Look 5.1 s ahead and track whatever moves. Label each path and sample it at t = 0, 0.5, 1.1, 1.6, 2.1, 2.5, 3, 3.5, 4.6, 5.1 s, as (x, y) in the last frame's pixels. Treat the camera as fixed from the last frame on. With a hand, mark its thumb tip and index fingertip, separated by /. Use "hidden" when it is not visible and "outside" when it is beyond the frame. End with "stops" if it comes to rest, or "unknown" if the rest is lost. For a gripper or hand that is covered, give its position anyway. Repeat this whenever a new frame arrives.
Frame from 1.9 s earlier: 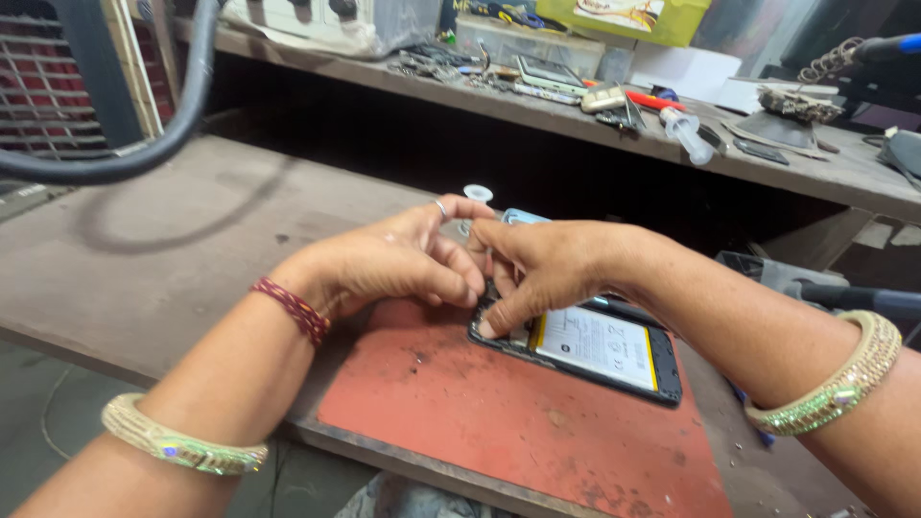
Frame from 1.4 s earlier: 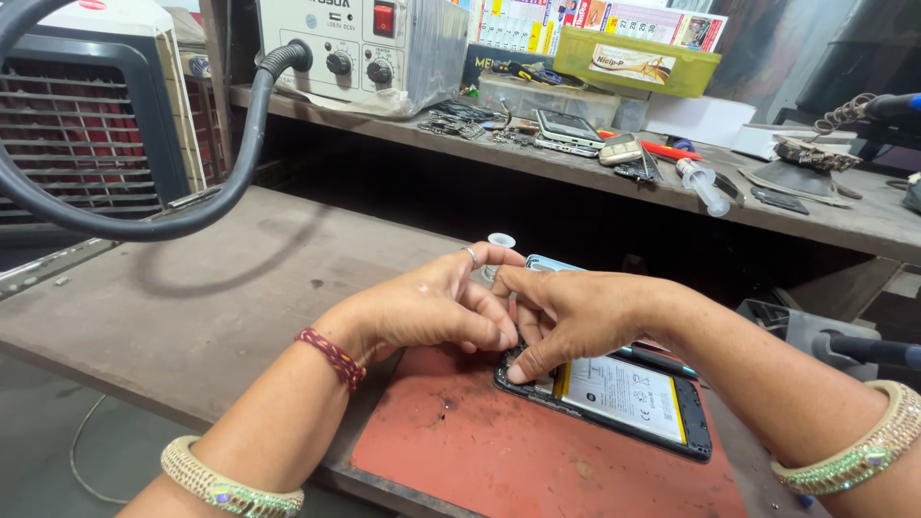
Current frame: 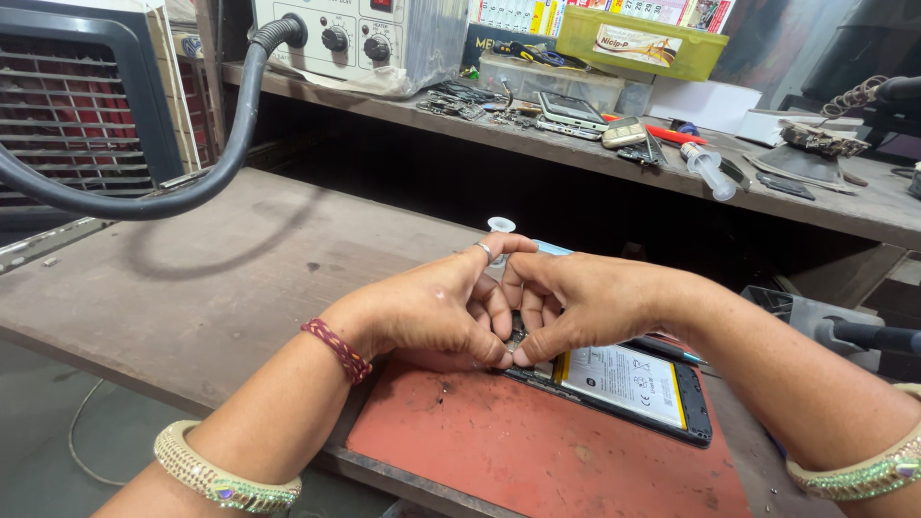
left hand: (499, 365)/(529, 246) (497, 356)/(531, 248) (491, 363)/(531, 253) (489, 361)/(531, 253) (490, 360)/(527, 252) (493, 354)/(532, 251) (506, 323)/(540, 268) (493, 351)/(529, 266) (494, 366)/(522, 254) (504, 365)/(523, 266)
right hand: (519, 366)/(519, 323) (514, 373)/(520, 322) (516, 374)/(520, 322) (515, 375)/(521, 320) (521, 370)/(518, 321) (511, 375)/(519, 320) (515, 374)/(525, 326) (517, 357)/(533, 336) stops

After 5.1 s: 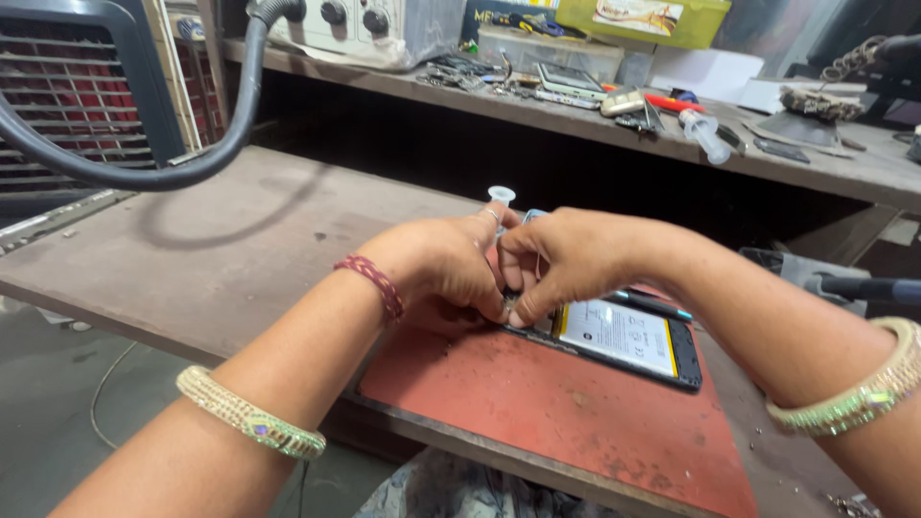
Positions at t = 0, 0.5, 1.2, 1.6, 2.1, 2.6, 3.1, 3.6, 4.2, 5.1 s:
left hand: (501, 319)/(518, 228) (502, 319)/(521, 232) (476, 307)/(498, 311) (472, 317)/(495, 320) (468, 313)/(475, 315) (458, 312)/(496, 322) (485, 313)/(494, 317) (460, 332)/(479, 340) (463, 315)/(489, 307) (468, 318)/(507, 319)
right hand: (523, 328)/(529, 297) (517, 327)/(519, 277) (524, 304)/(511, 294) (519, 313)/(505, 302) (516, 317)/(500, 306) (521, 311)/(510, 301) (522, 306)/(518, 303) (526, 306)/(511, 299) (521, 310)/(508, 303) (518, 316)/(502, 298)

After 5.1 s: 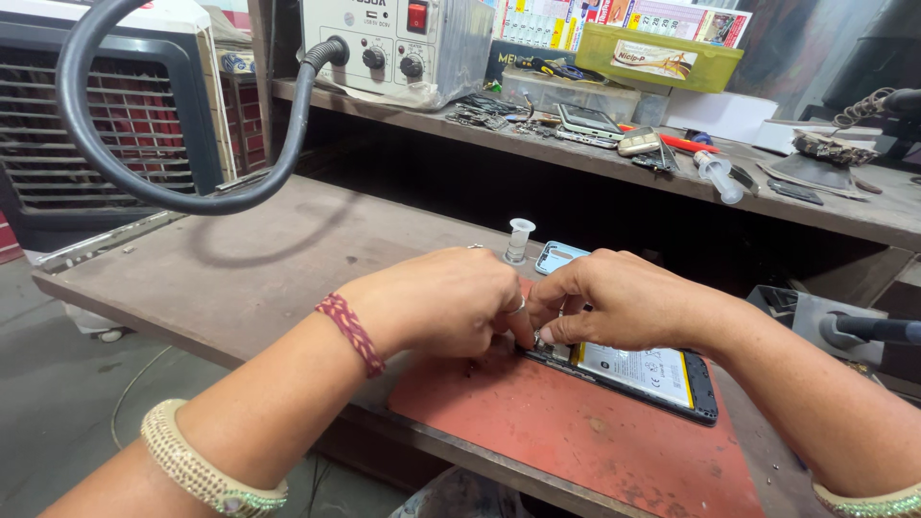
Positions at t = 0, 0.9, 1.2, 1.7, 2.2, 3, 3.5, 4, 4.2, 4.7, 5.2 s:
left hand: (494, 343)/(530, 346) (494, 332)/(522, 333) (493, 330)/(521, 333) (511, 330)/(529, 325) (510, 330)/(519, 328) (503, 327)/(520, 325) (491, 330)/(514, 338) (490, 327)/(522, 332) stops

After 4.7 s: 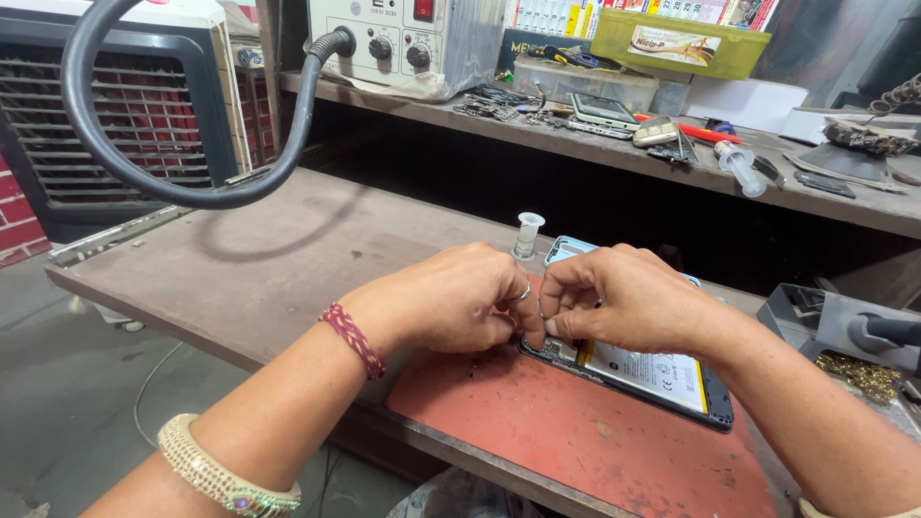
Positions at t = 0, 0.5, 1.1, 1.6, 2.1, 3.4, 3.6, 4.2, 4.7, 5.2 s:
small black phone camera module with silver connector: hidden hidden hidden hidden hidden (495, 296) (495, 296) (526, 284) (552, 273) (565, 276)
left hand: (495, 329)/(533, 341) (502, 331)/(534, 335) (528, 335)/(533, 322) (525, 335)/(531, 331) (527, 337)/(540, 335) (494, 272)/(508, 264) (489, 278)/(506, 271) (493, 286)/(500, 280) (542, 273)/(535, 270) (561, 272)/(540, 279)
right hand: (554, 330)/(551, 318) (558, 327)/(552, 313) (557, 332)/(545, 317) (557, 326)/(547, 313) (555, 324)/(546, 320) (558, 305)/(552, 296) (556, 302)/(548, 292) (561, 292)/(546, 282) (563, 280)/(558, 262) (575, 278)/(567, 275)

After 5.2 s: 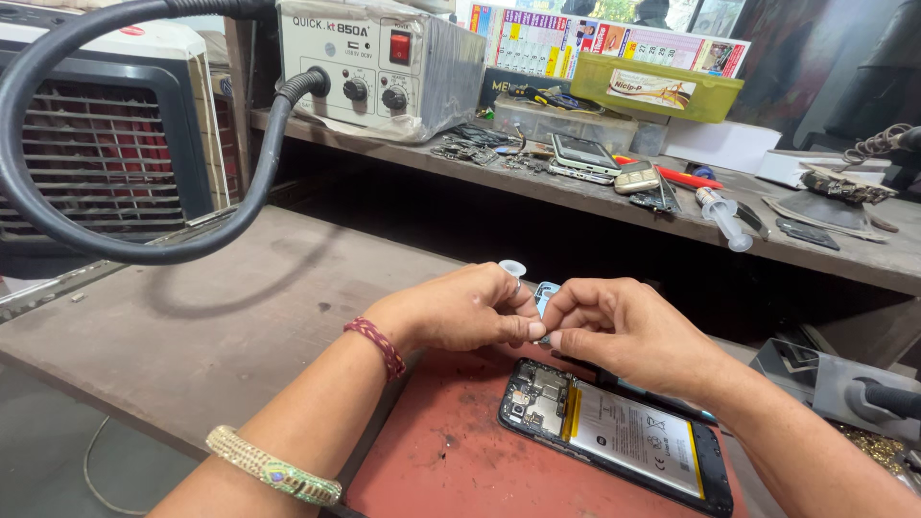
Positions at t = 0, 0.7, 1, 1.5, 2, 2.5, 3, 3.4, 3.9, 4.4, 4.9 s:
small black phone camera module with silver connector: (544, 341) (532, 347) (525, 352) (520, 350) (519, 368) (515, 379) (513, 371) (517, 366) (523, 357) (528, 347) (526, 342)
left hand: (540, 335)/(519, 340) (530, 342)/(509, 347) (520, 349)/(518, 351) (509, 356)/(508, 355) (508, 366)/(507, 366) (502, 378)/(494, 381) (496, 367)/(491, 367) (506, 363)/(503, 362) (521, 350)/(516, 354) (514, 349)/(516, 359) (519, 329)/(520, 343)
right hand: (555, 342)/(547, 338) (541, 351)/(536, 341) (536, 354)/(536, 336) (527, 355)/(531, 327) (533, 367)/(525, 342) (531, 373)/(518, 352) (527, 372)/(521, 362) (528, 371)/(523, 359) (526, 348)/(524, 343) (528, 354)/(523, 339) (522, 350)/(538, 331)

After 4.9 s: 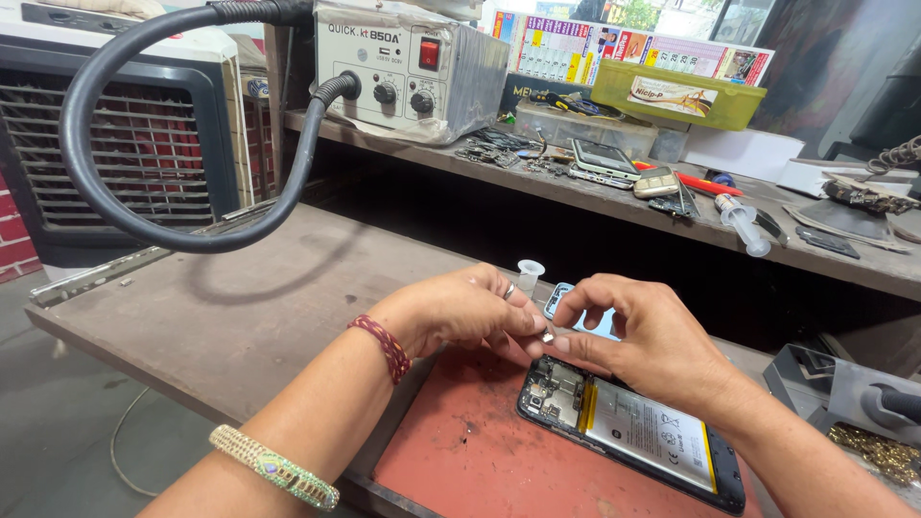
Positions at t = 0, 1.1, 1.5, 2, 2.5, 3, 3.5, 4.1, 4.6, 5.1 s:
small black phone camera module with silver connector: (548, 335) (543, 351) (539, 354) (540, 356) (537, 363) (535, 367) (535, 365) (538, 369) stops
left hand: (541, 323)/(541, 337) (542, 342)/(528, 354) (542, 341)/(527, 354) (534, 351)/(529, 350) (532, 354)/(526, 358) (526, 362)/(518, 366) (530, 362)/(522, 364) (530, 367)/(526, 364) (528, 364)/(521, 359) (528, 375)/(525, 366)
right hand: (545, 342)/(559, 325) (555, 363)/(546, 341) (554, 362)/(544, 338) (546, 359)/(544, 347) (544, 366)/(546, 356) (544, 368)/(543, 362) (544, 376)/(543, 360) (547, 386)/(543, 364) (552, 373)/(543, 361) (551, 373)/(538, 360)

